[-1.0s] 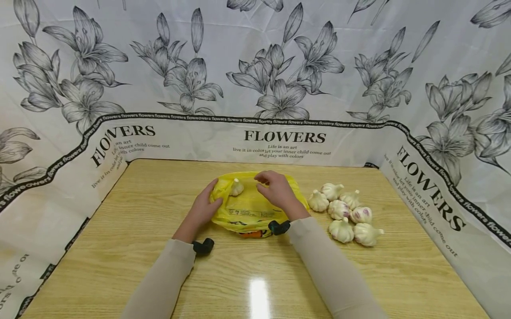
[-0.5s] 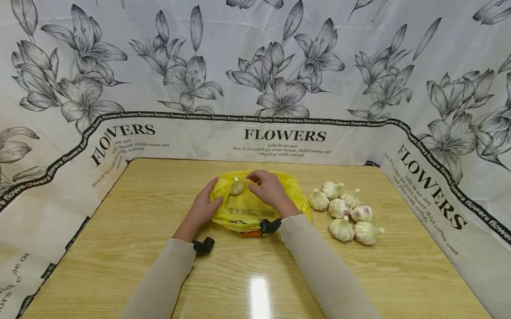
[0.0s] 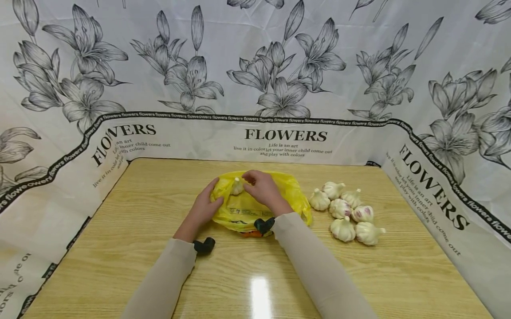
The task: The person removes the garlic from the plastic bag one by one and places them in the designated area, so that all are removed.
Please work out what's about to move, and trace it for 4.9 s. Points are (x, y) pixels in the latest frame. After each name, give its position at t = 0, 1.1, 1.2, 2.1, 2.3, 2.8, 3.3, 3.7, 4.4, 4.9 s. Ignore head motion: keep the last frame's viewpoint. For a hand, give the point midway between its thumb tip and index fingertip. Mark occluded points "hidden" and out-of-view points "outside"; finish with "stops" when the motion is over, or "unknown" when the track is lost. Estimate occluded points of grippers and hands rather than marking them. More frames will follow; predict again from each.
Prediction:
white garlic bulb: (237, 188) (235, 189) (235, 189) (241, 193) (243, 193) (249, 192) (256, 193) (264, 192) (274, 194) (283, 195)
right hand: (250, 181) (243, 183) (243, 183) (253, 185) (255, 185) (262, 184) (270, 185) (278, 185) (289, 186) (299, 186)

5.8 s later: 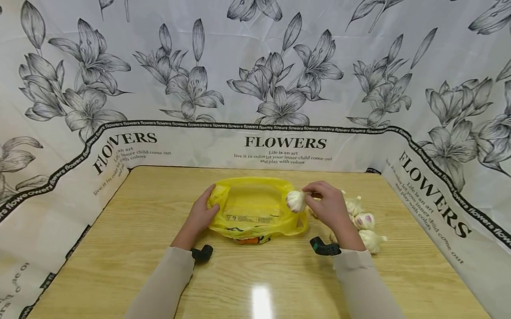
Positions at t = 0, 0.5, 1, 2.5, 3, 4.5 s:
white garlic bulb: (295, 201) (301, 203) (308, 211) (324, 223) stops
right hand: (311, 192) (317, 194) (321, 200) (336, 212) (332, 213) (328, 215)

